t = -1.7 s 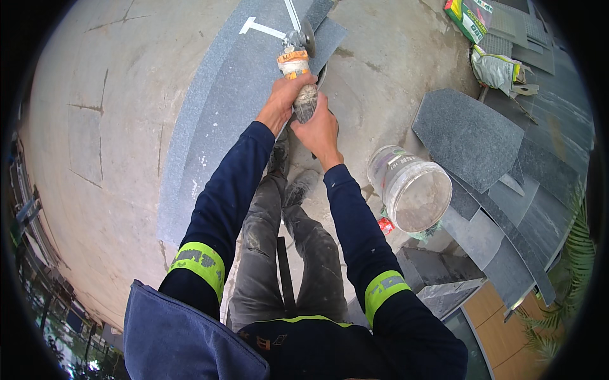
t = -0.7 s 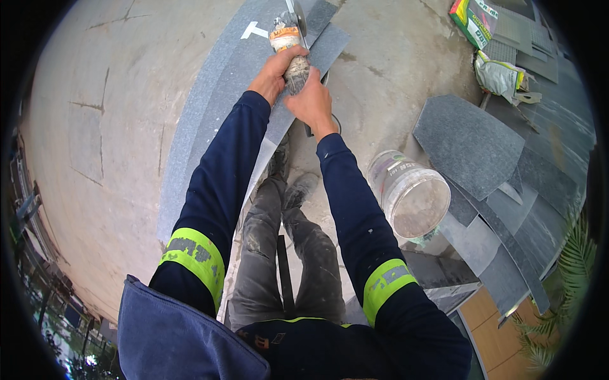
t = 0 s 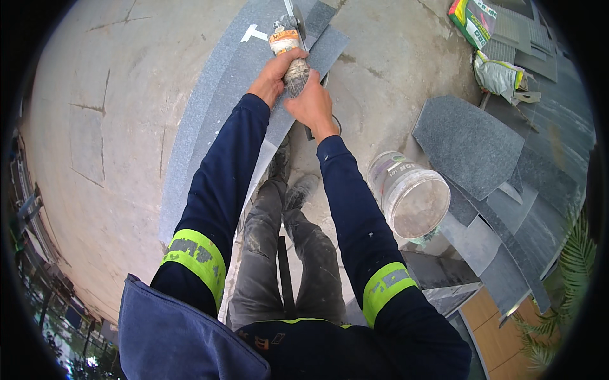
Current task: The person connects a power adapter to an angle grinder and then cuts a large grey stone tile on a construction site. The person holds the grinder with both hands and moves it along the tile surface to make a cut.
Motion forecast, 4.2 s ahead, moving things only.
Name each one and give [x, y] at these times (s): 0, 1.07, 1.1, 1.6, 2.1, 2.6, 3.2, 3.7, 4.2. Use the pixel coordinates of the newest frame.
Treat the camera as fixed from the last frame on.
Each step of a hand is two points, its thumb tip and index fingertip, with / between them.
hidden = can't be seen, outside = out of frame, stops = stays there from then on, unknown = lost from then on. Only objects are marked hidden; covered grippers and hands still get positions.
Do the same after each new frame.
orange and white angle grinder: [287, 47] [292, 68] [292, 68] [290, 53] [295, 68] [294, 66] [292, 60] [296, 70] [290, 62]
left hand: [306, 53]/[304, 55] [310, 77]/[306, 78] [310, 76]/[306, 76] [307, 61]/[303, 61] [314, 78]/[308, 77] [313, 77]/[307, 76] [311, 69]/[306, 69] [314, 82]/[309, 82] [307, 71]/[304, 72]
right hand: [290, 100]/[312, 74] [294, 124]/[315, 97] [294, 122]/[315, 95] [291, 107]/[312, 83] [294, 121]/[317, 94] [294, 120]/[317, 93] [292, 112]/[314, 86] [295, 122]/[317, 95] [292, 114]/[313, 85]

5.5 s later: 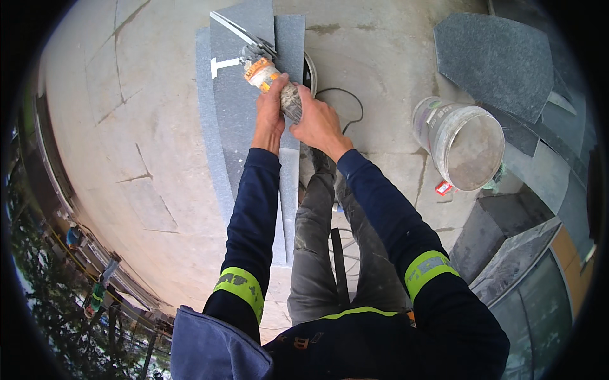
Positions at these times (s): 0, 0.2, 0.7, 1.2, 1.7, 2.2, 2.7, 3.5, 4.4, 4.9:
orange and white angle grinder: [265, 77] [258, 70] [260, 74] [265, 77] [239, 92] [285, 108] [374, 107] [370, 238] [375, 223] [386, 202]
left hand: [283, 75]/[283, 77] [276, 69]/[276, 71] [271, 71]/[276, 74] [275, 76]/[281, 79] [249, 92]/[260, 92] [295, 112]/[305, 114] [330, 221]/[330, 201] [389, 288]/[387, 280] [361, 244]/[362, 241] [348, 225]/[349, 223]
right hand: [297, 122]/[300, 85] [291, 117]/[293, 81] [292, 121]/[295, 88] [297, 125]/[300, 90] [278, 141]/[281, 101] [307, 164]/[319, 136] [372, 177]/[381, 156] [401, 251]/[399, 245] [392, 238]/[392, 233] [399, 223]/[400, 212]

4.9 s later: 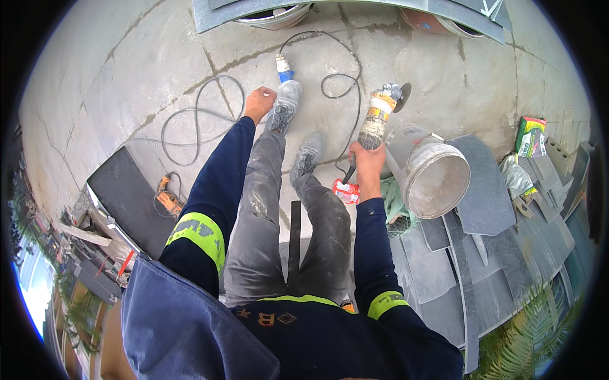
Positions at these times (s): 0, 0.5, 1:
orange and white angle grinder: [379, 113] [397, 81] [395, 76]
left hand: [276, 93]/[273, 96] [291, 60]/[274, 59] [288, 55]/[276, 54]
right hand: [353, 144]/[365, 138] [374, 107]/[381, 106] [375, 95]/[380, 94]

